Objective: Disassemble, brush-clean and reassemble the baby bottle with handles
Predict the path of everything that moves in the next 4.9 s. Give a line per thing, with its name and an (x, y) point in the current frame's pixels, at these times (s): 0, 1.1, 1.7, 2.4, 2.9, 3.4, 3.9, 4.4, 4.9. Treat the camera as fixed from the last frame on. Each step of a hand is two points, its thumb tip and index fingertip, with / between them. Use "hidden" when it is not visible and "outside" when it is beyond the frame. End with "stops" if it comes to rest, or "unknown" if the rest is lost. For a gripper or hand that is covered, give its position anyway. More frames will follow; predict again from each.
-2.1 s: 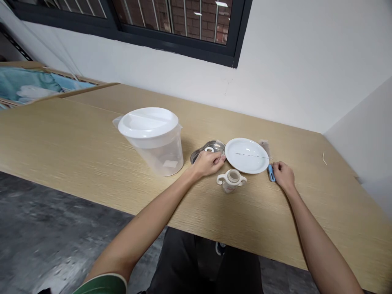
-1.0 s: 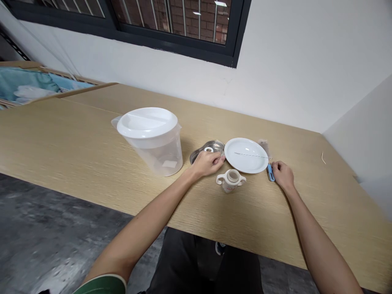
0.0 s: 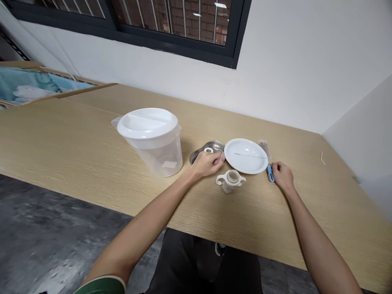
left hand: (223, 158)/(213, 166) (223, 155)/(216, 165) (218, 154)/(223, 156) (212, 148)/(218, 148) (213, 150)/(207, 157) (217, 150)/(205, 159) (217, 151)/(206, 161) stops

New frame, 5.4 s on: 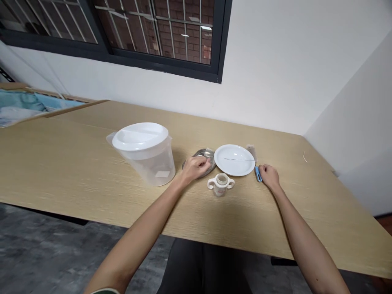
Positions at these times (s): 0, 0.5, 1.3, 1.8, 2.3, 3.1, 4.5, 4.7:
left hand: (209, 159)/(201, 169) (209, 160)/(201, 169) (210, 161)/(202, 170) (201, 152)/(198, 158) (205, 154)/(199, 162) (206, 156)/(206, 156) (209, 150)/(206, 152) (210, 150)/(206, 156)

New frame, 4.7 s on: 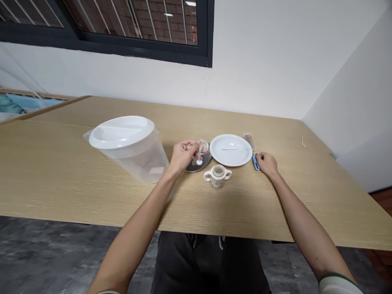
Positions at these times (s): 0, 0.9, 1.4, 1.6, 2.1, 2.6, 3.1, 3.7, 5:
clear straw insert with white weighted tip: (201, 151) (207, 155) (212, 154) (214, 154) (218, 163) (219, 170) stops
left hand: (203, 141)/(200, 148) (203, 145)/(205, 146) (208, 145)/(210, 148) (209, 146)/(208, 151) (219, 156)/(213, 158) (221, 172)/(221, 164) (220, 174)/(224, 165) (219, 175)/(224, 162) (203, 159)/(193, 154)

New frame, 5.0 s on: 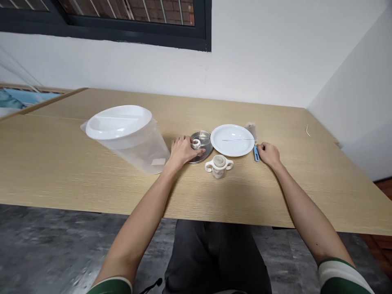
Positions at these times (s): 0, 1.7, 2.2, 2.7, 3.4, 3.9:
white bottle collar ring: (196, 144) (197, 133) (195, 128) (194, 125) (199, 128) (202, 130)
clear silicone nipple: (203, 136) (204, 137) (203, 135) (200, 132) (205, 126) (200, 130)
left hand: (204, 149)/(194, 145) (205, 142)/(199, 138) (206, 140)/(202, 135) (204, 140)/(201, 133) (198, 131)/(201, 124) (200, 132)/(204, 130)
right hand: (259, 146)/(259, 152) (264, 142)/(264, 150) (217, 135)/(221, 131) (206, 134)/(207, 133) (208, 133)/(205, 124) (205, 137)/(197, 125)

